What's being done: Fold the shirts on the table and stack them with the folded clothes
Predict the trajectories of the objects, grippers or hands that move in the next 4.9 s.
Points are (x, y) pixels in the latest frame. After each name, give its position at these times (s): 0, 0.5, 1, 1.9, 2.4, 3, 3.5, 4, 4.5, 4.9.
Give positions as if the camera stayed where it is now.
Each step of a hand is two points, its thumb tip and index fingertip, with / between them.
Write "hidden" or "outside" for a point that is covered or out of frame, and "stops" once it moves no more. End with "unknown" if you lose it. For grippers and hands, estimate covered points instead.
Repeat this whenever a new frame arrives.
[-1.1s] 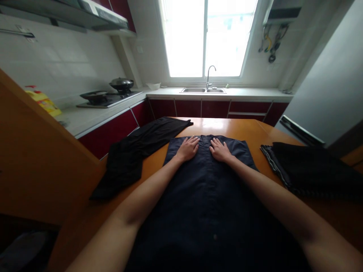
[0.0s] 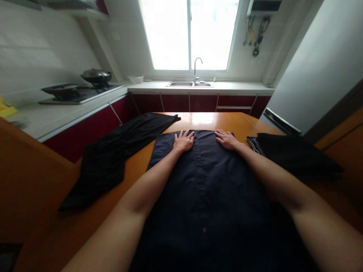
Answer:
navy button-up shirt: (204, 200) (204, 200) (204, 200) (203, 198) (202, 190) (202, 190) (202, 190) (202, 190) (203, 188) (206, 200)
left hand: (194, 137)/(193, 132) (196, 161)/(202, 150) (154, 131)/(154, 132) (161, 131)/(161, 128) (196, 150)/(198, 142) (196, 150)/(197, 141) (196, 150)/(197, 141) (196, 148)/(197, 141) (195, 147)/(197, 140) (194, 196)/(204, 180)
right hand: (216, 139)/(215, 133) (203, 158)/(198, 148) (216, 137)/(215, 131) (229, 132)/(233, 133) (198, 152)/(197, 142) (200, 163)/(198, 150) (216, 166)/(217, 153) (265, 181)/(258, 169) (313, 225)/(306, 212) (239, 213)/(233, 192)

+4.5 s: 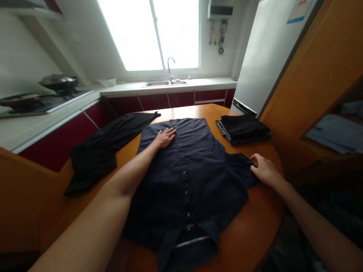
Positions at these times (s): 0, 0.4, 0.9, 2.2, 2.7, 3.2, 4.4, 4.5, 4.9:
navy button-up shirt: (183, 162) (184, 165) (182, 167) (179, 176) (179, 176) (182, 185) (188, 175) stops
left hand: (175, 135)/(176, 130) (174, 164)/(181, 153) (96, 237)/(99, 206) (130, 248)/(132, 253) outside/(179, 244) outside/(181, 256) (100, 206)/(99, 193) (95, 205)/(97, 195) (94, 208)/(91, 205)
right hand: (253, 166)/(250, 161) (205, 166)/(201, 156) (171, 221)/(166, 211) (199, 163)/(196, 166) (211, 236)/(200, 218) (227, 241)/(211, 241) (178, 195)/(171, 181) (161, 198)/(154, 185) (143, 203)/(139, 187)

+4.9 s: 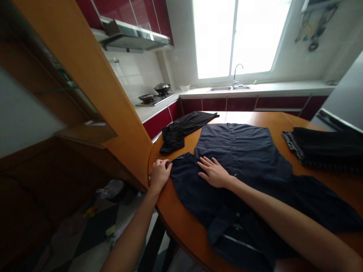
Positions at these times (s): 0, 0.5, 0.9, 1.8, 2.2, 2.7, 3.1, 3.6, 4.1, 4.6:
left hand: (170, 163)/(169, 161) (170, 164)/(167, 166) (170, 158)/(167, 155) (196, 150)/(196, 151) (197, 151)/(193, 156) (194, 156)/(190, 158) (203, 154)/(207, 149) (199, 150)/(201, 145) (196, 146)/(199, 143) (197, 146)/(201, 141)
right hand: (199, 173)/(197, 162) (199, 173)/(197, 162) (199, 172)/(197, 162) (210, 157)/(208, 149) (214, 154)/(212, 150) (210, 163)/(206, 161) (197, 177)/(190, 171) (195, 199)/(185, 193) (191, 195)/(180, 189) (200, 175)/(200, 163)

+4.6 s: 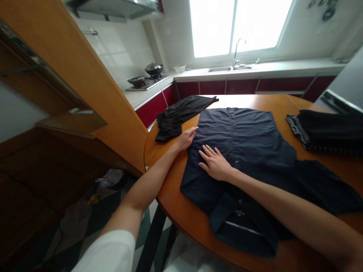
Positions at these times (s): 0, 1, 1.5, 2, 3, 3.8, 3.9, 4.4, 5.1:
left hand: (196, 133)/(200, 129) (202, 140)/(204, 133) (197, 136)/(198, 130) (202, 140)/(204, 133) (198, 136)/(199, 132) (197, 136)/(197, 131) (197, 135)/(197, 131) (206, 142)/(209, 136) (215, 149)/(217, 140)
right hand: (199, 164)/(199, 151) (201, 159)/(202, 148) (202, 158)/(202, 147) (201, 158)/(202, 147) (192, 183)/(183, 174) (191, 211)/(178, 193) (190, 202)/(177, 192) (196, 174)/(190, 166) (274, 145)/(267, 141)

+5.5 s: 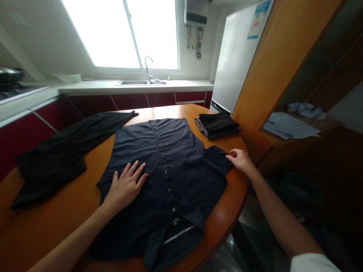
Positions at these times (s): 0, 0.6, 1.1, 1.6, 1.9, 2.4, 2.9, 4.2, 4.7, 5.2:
left hand: (144, 175)/(145, 164) (181, 156)/(182, 151) (198, 160)/(196, 149) (195, 164)/(201, 154) (219, 185)/(222, 182) (214, 185)/(220, 181) (185, 168)/(191, 170) (188, 164)/(187, 167) (187, 164)/(189, 160) (185, 161)/(188, 157)
right hand: (227, 157)/(229, 154) (221, 149)/(218, 148) (203, 142)/(201, 142) (201, 147)/(198, 146) (204, 148)/(200, 146) (204, 146)/(201, 147) (204, 148)/(205, 150) (195, 156)/(199, 146) (211, 144)/(207, 139) (208, 148)/(208, 149)

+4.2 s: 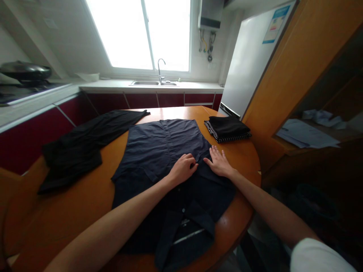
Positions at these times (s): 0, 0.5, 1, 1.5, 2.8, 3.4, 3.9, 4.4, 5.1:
left hand: (197, 165)/(196, 168) (197, 165)/(199, 160) (194, 162)/(197, 158) (208, 183)/(210, 180) (200, 169)/(203, 159) (186, 151)/(190, 145) (181, 140)/(184, 138) (194, 171)/(197, 166) (192, 168)/(196, 168)
right hand: (204, 157)/(208, 147) (221, 146)/(217, 141) (218, 150)/(217, 151) (216, 153)/(216, 152) (204, 161)/(208, 150) (213, 149)/(211, 141) (221, 145)/(218, 140) (216, 149)/(215, 151) (215, 150)/(215, 152)

